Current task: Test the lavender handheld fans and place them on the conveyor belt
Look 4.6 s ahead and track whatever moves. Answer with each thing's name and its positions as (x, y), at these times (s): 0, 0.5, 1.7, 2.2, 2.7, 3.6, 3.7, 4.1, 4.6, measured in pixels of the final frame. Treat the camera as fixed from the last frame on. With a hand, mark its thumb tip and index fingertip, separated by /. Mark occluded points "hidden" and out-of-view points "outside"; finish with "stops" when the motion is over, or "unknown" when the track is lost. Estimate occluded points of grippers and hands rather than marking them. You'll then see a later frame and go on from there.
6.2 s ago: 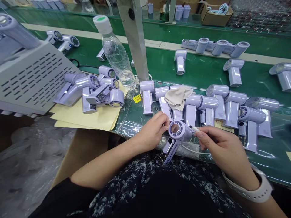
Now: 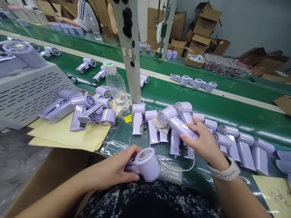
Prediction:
lavender handheld fan: (145, 165) (141, 136) outside (246, 155) (142, 146) (153, 128) (152, 129) (155, 128) (153, 129)
lavender handheld fan: hidden hidden outside (283, 166) (160, 142) (192, 143) (194, 145) (200, 148) (179, 133)
lavender handheld fan: (184, 113) (161, 113) (167, 112) stops
lavender handheld fan: (175, 122) (152, 134) hidden (153, 126) stops
white charging cable: (181, 170) (181, 170) (181, 170) (181, 170) (177, 173) (170, 177) (171, 175) (173, 191) (164, 193)
left hand: (139, 177)/(143, 160) (148, 147)/(147, 129) unknown
right hand: (179, 135)/(180, 126) (154, 137)/(155, 125) (275, 156)/(279, 157) unknown

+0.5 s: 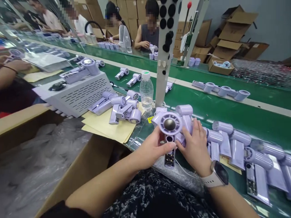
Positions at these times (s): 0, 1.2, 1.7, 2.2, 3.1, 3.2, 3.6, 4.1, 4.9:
lavender handheld fan: (170, 134) outside outside (172, 142) (184, 127) (184, 128) (188, 127) (186, 128) (197, 139)
lavender handheld fan: hidden outside outside (197, 138) (234, 139) (237, 140) (246, 141) (223, 129) (247, 138)
lavender handheld fan: (186, 117) (193, 116) stops
lavender handheld fan: (178, 134) hidden (181, 126) stops
white charging cable: (206, 182) (206, 182) (206, 182) (199, 183) (188, 185) (190, 184) (196, 196) (187, 195) (198, 201)
right hand: (176, 139)/(178, 128) outside unknown

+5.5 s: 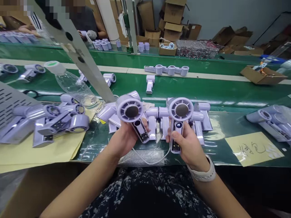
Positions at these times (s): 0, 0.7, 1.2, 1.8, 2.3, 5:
lavender handheld fan: (134, 117) (141, 126) (142, 125) (142, 127) (142, 126) (3, 172)
lavender handheld fan: (179, 120) (171, 127) (170, 129) (169, 130) (173, 130) (40, 151)
left hand: (132, 121)/(144, 118) (149, 145)/(149, 135) (148, 138)/(148, 131) (149, 138)/(149, 136) (149, 142)/(149, 132) outside/(36, 165)
right hand: (170, 133)/(170, 124) (164, 141)/(162, 133) (166, 140)/(161, 135) (165, 138)/(162, 134) (169, 137)/(165, 137) unknown

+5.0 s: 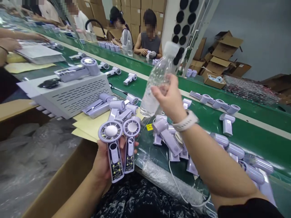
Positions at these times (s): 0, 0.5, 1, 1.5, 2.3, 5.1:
lavender handheld fan: (113, 145) (136, 143) (182, 164) (187, 171) (217, 168) outside
lavender handheld fan: (130, 139) (154, 143) (207, 174) (217, 184) (244, 182) outside
beige wiping cloth: (178, 138) (178, 138) (212, 165) (223, 174) hidden (214, 151)
left hand: (100, 141)/(123, 148) (124, 135)/(142, 148) (170, 146)/(184, 171) (174, 151)/(186, 180) (220, 163)/(220, 160) unknown

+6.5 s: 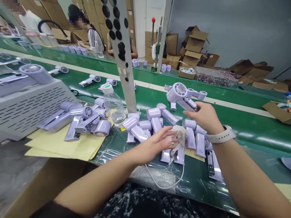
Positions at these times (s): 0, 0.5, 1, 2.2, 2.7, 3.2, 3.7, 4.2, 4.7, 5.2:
lavender handheld fan: (181, 97) (138, 127) (143, 131) (150, 135) (149, 127) (147, 132) (155, 137) (168, 134) (172, 140) (171, 142)
lavender handheld fan: (166, 113) (158, 114) (164, 126) (171, 140) (167, 132) (165, 135) (181, 141) (221, 157) (208, 155) (207, 157)
white charging cable: (165, 188) (165, 188) (165, 188) (169, 188) (165, 208) (165, 212) (175, 210) (173, 194) stops
left hand: (168, 139)/(172, 130) (129, 126)/(144, 130) (124, 129)/(151, 133) (140, 131)/(158, 141) (141, 124)/(160, 137) (136, 124)/(155, 140) (146, 139)/(168, 144) (176, 149)/(177, 143) (183, 167)/(179, 152) (179, 164)/(178, 151)
right hand: (183, 115)/(187, 116) (160, 113)/(162, 112) (163, 131)/(153, 144) (188, 161)/(186, 158) (161, 169)/(162, 180) (168, 169)/(165, 181) (181, 169)/(175, 181) (202, 169)/(201, 152) (198, 165)/(195, 155) (198, 167)/(192, 158)

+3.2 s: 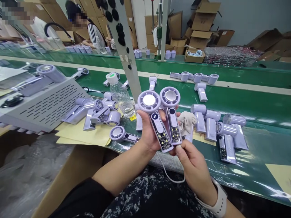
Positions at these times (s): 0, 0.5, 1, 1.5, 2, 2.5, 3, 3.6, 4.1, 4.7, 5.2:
lavender handheld fan: (154, 115) (165, 119) (180, 117) (182, 121) (182, 123) (185, 124) (194, 129) (178, 131) (186, 133) (195, 133) (185, 136)
lavender handheld fan: (171, 110) (188, 113) (234, 130) (219, 130) (218, 132) (227, 133) (263, 134) (210, 139) (220, 145) (224, 143) (240, 148)
white charging cable: (175, 181) (185, 180) (183, 168) stops
left hand: (141, 104)/(162, 120) (152, 116)/(176, 123) (183, 127)/(185, 123) (192, 143)/(187, 132) (188, 140)/(186, 130) (196, 138)/(192, 132) (200, 139)/(198, 133) (175, 130)/(175, 125) (190, 135)/(191, 137) (195, 142)/(191, 131) unknown
right hand: (177, 147)/(175, 158) (190, 147)/(184, 158) (212, 146)/(211, 131) (208, 143)/(204, 135) (207, 144)/(202, 137) (216, 139)/(210, 137) (238, 137)/(228, 136) (214, 137)/(194, 135) (219, 137)/(205, 143) (226, 139)/(218, 129) unknown

